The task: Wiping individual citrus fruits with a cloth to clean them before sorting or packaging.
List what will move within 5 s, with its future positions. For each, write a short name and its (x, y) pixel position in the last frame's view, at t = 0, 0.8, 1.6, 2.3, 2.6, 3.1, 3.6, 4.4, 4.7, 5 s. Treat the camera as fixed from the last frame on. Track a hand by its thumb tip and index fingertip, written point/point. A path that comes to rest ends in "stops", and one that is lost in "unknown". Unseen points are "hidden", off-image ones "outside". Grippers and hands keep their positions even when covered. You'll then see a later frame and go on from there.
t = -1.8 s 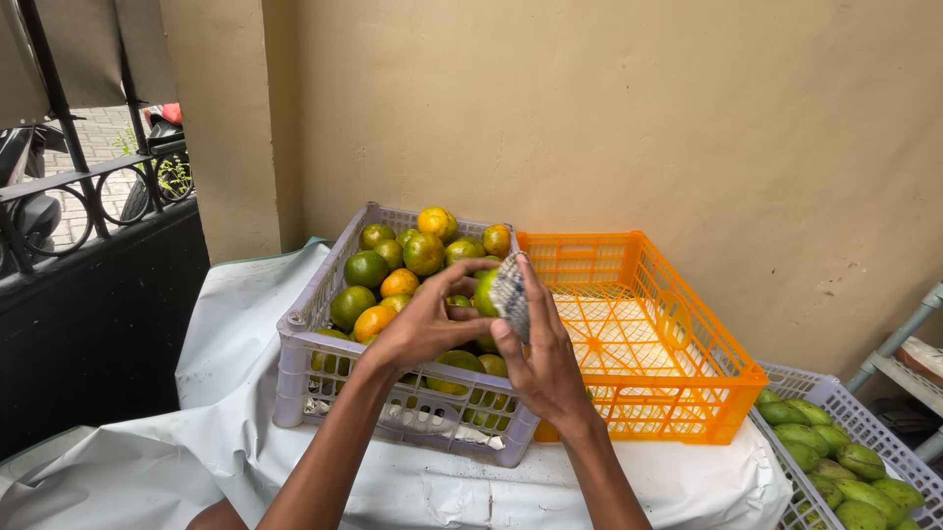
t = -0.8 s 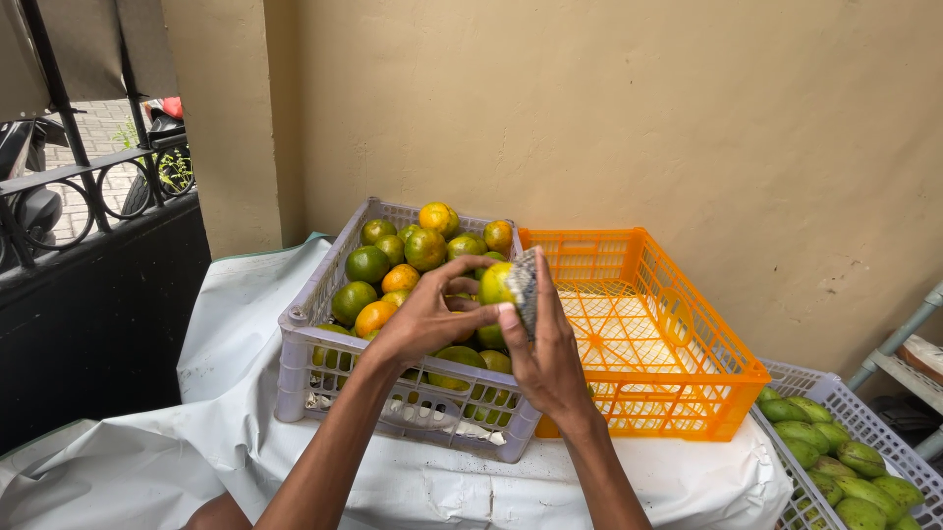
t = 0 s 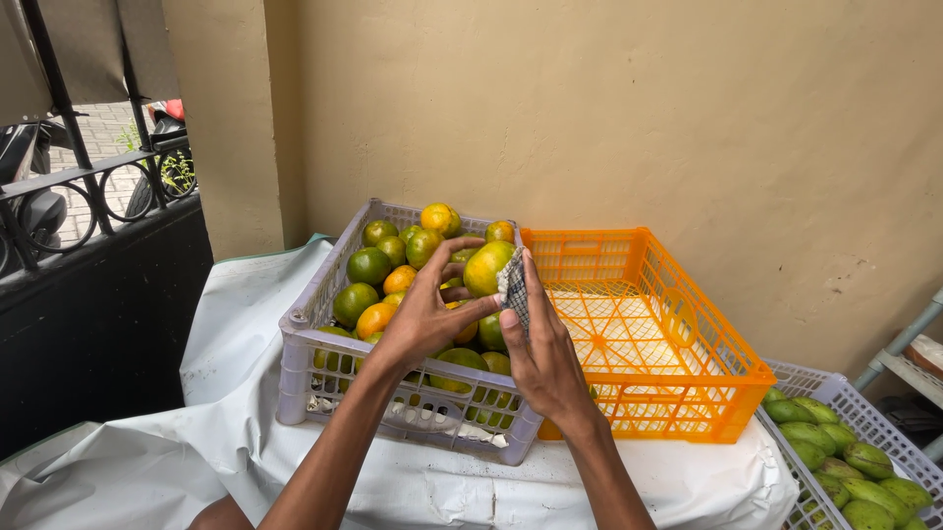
green-yellow citrus fruit: (491, 269) (511, 285) (517, 286) (501, 280) (493, 274) (490, 273) (489, 270) (503, 273) (511, 301) (519, 314)
grey checkered cloth: (514, 289) (528, 299) (507, 324) (522, 292) (514, 268) (504, 270) (508, 264) (518, 269) (518, 292) (522, 286)
left hand: (502, 299)/(482, 243) (514, 320)/(497, 267) (520, 323)/(507, 268) (518, 304)/(500, 241) (508, 311)/(486, 242) (503, 309)/(477, 233) (496, 304)/(474, 243) (508, 308)/(495, 244) (510, 327)/(507, 262) (515, 339)/(520, 277)
right hand: (508, 307)/(525, 249) (555, 240)/(521, 247) (565, 256)/(506, 274) (544, 269)/(527, 237) (509, 282)/(520, 229) (496, 287)/(504, 236) (510, 285)/(507, 239) (524, 276)/(523, 233) (502, 284)/(513, 247) (531, 274)/(510, 278)

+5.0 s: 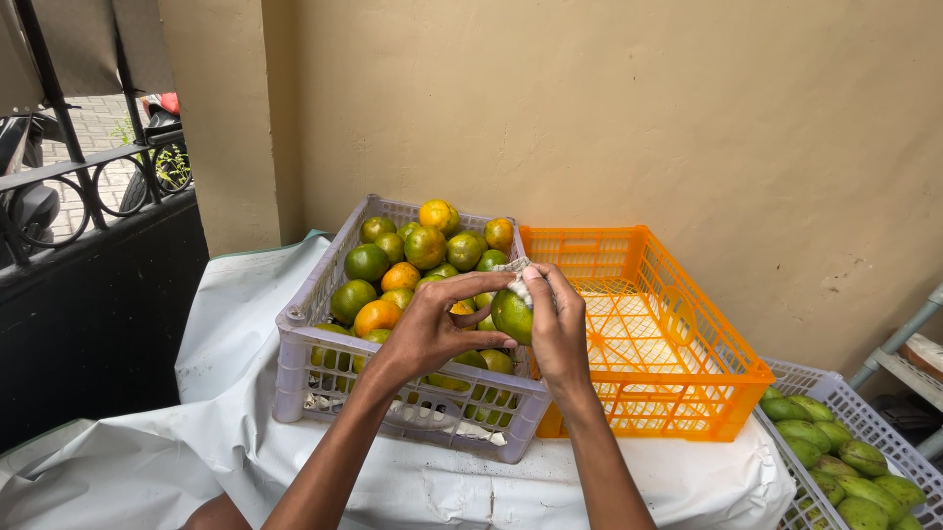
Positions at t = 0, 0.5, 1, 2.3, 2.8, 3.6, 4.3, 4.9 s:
green-yellow citrus fruit: (517, 314) (516, 287) (506, 284) (504, 275) (518, 303) (494, 273) (517, 298) (513, 303)
left hand: (513, 339)/(518, 277) (513, 320)/(507, 255) (511, 318)/(503, 244) (506, 311)/(493, 238) (518, 338)/(516, 263) (501, 311)/(482, 243) (514, 336)/(513, 259) (516, 340)/(513, 267)
right hand: (529, 273)/(508, 277) (558, 284)/(551, 270) (510, 275)/(519, 237) (552, 269)/(524, 240) (547, 281)/(521, 257) (515, 278)/(510, 236) (532, 266)/(508, 269) (547, 269)/(536, 261)

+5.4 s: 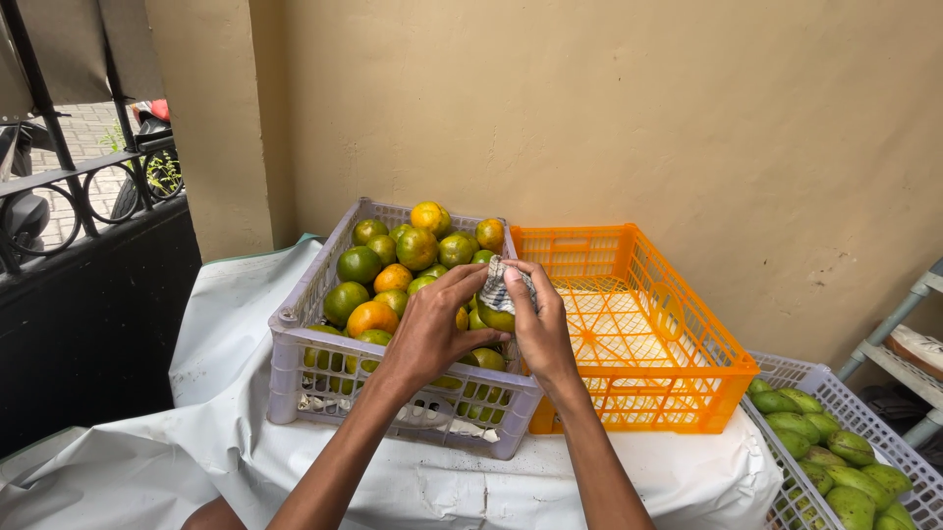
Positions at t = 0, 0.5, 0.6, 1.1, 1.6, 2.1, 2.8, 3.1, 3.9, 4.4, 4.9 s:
green-yellow citrus fruit: (501, 306) (523, 301) (524, 300) (528, 293) (539, 262) (587, 316) (566, 356) (563, 356) (554, 356) stops
grey checkered cloth: (500, 284) (539, 277) (540, 274) (547, 276) (627, 291) (659, 284) (633, 312) (629, 315) (628, 314) (627, 322) (627, 328)
left hand: (498, 336)/(499, 269) (520, 342)/(517, 264) (520, 341)/(516, 265) (527, 332)/(516, 262) (543, 295)/(525, 231) (583, 344)/(578, 299) (559, 347)/(556, 329) (573, 353)/(567, 334) (445, 301)/(441, 282) (439, 318)/(434, 301) (447, 311)/(437, 297)
right hand: (509, 274)/(497, 259) (550, 258)/(503, 270) (550, 255)/(504, 270) (549, 251)/(514, 285) (714, 214)/(687, 229) (664, 277)/(666, 291) (644, 300)/(646, 323) (641, 307)/(640, 329) (641, 304)/(635, 319) (637, 314)/(635, 327) (636, 316)/(635, 329)

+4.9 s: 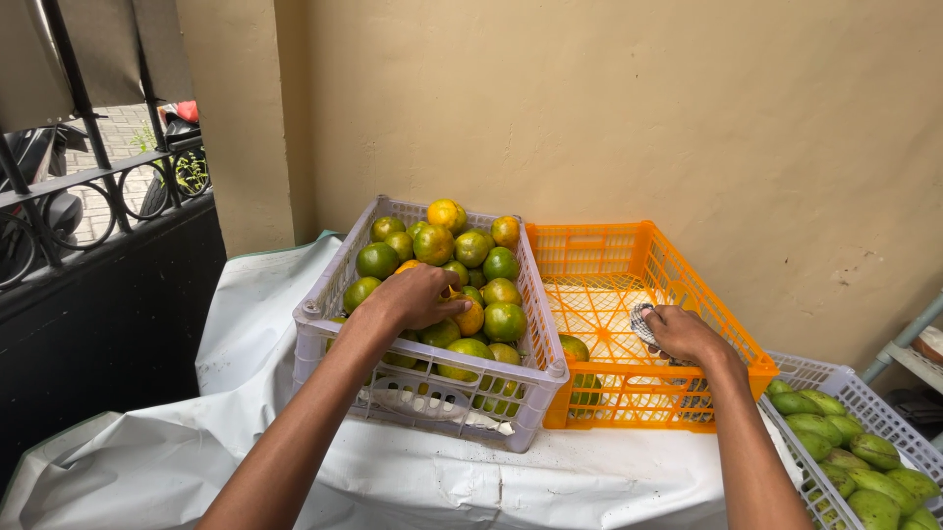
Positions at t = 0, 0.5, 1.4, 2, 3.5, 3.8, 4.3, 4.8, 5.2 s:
grey checkered cloth: (644, 324) (642, 323) (640, 326) (642, 321) (522, 242) (512, 251) (500, 269) (515, 270) (525, 261)
green citrus fruit: (466, 359) (466, 359) (455, 359) (488, 306) (496, 266) (480, 246) (484, 248) (496, 258) (510, 279)
left hand: (463, 304)/(454, 291) (454, 305)/(449, 293) (499, 365)/(459, 328) (493, 300)/(473, 296) (508, 301)/(492, 235) (493, 275)/(473, 215) (494, 277)/(480, 217) (503, 292)/(490, 229) (515, 314)/(509, 243)
right hand: (653, 312)/(652, 326) (653, 313)/(651, 324) (650, 316)/(647, 332) (655, 311)/(653, 324) (540, 253)/(516, 238) (507, 270)/(505, 235) (512, 268)/(509, 230) (526, 267)/(518, 243) (548, 261)/(520, 237)

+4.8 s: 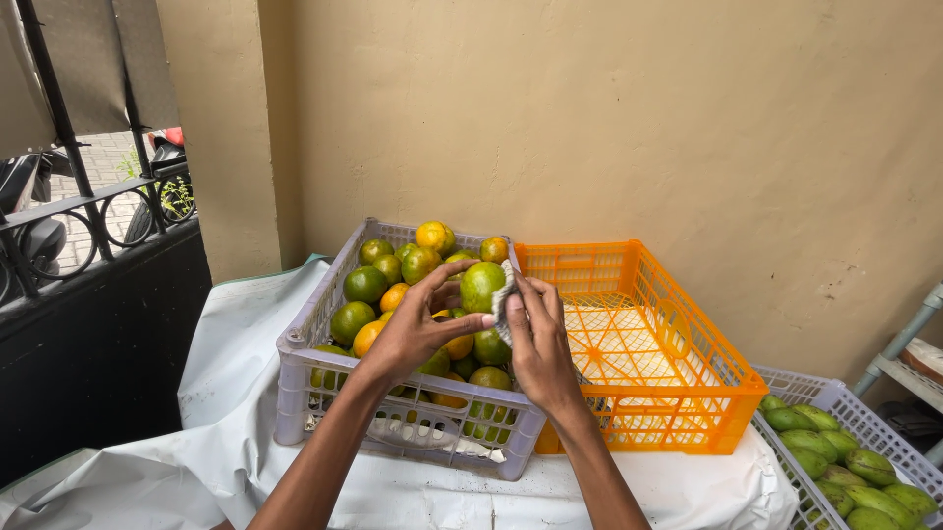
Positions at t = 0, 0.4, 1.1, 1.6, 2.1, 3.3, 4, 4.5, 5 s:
green citrus fruit: (485, 289) (499, 310) (479, 292) (477, 299) (480, 315) (475, 297) (480, 306) (487, 304) (495, 314)
left hand: (493, 323)/(478, 259) (504, 346)/(497, 273) (493, 327)/(475, 262) (484, 331)/(468, 268) (489, 350)/(479, 285) (482, 331)/(467, 268) (484, 345)/(481, 277) (495, 343)/(482, 277) (499, 347)/(491, 277)
right hand: (514, 298)/(506, 272) (537, 292)/(508, 266) (505, 299)/(507, 260) (501, 304)/(498, 267) (495, 305)/(491, 275) (495, 310)/(486, 266) (495, 307)/(498, 268) (515, 300)/(513, 272) (526, 295)/(510, 285)

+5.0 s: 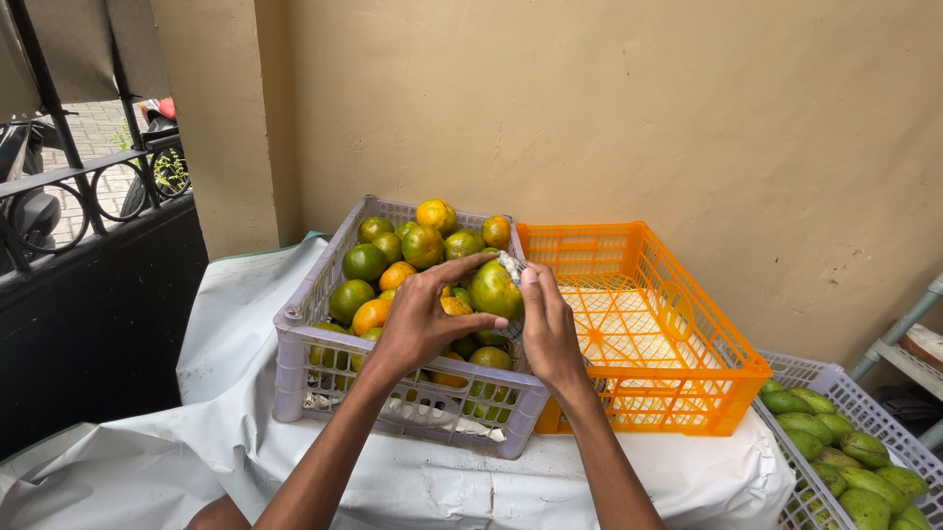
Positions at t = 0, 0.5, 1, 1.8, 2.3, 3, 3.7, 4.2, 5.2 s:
grey checkered cloth: (513, 269) (517, 275) (492, 288) (514, 283) (512, 283) (505, 281) (513, 287) (505, 283) (489, 282)
green citrus fruit: (498, 291) (507, 307) (493, 309) (500, 299) (504, 314) (500, 310) (492, 283) (497, 315) (479, 280)
left hand: (502, 325)/(495, 254) (505, 342)/(504, 269) (499, 338)/(491, 268) (507, 333)/(494, 264) (503, 345)/(497, 277) (504, 345)/(490, 275) (510, 315)/(485, 259) (500, 344)/(486, 278) (490, 312)/(475, 247)
right hand: (530, 273)/(514, 263) (533, 273)/(515, 262) (506, 279)/(492, 251) (534, 274)/(507, 284) (519, 278)/(512, 265) (520, 279)/(504, 284) (529, 275)/(514, 255) (514, 279)/(508, 252) (501, 282)/(495, 241)

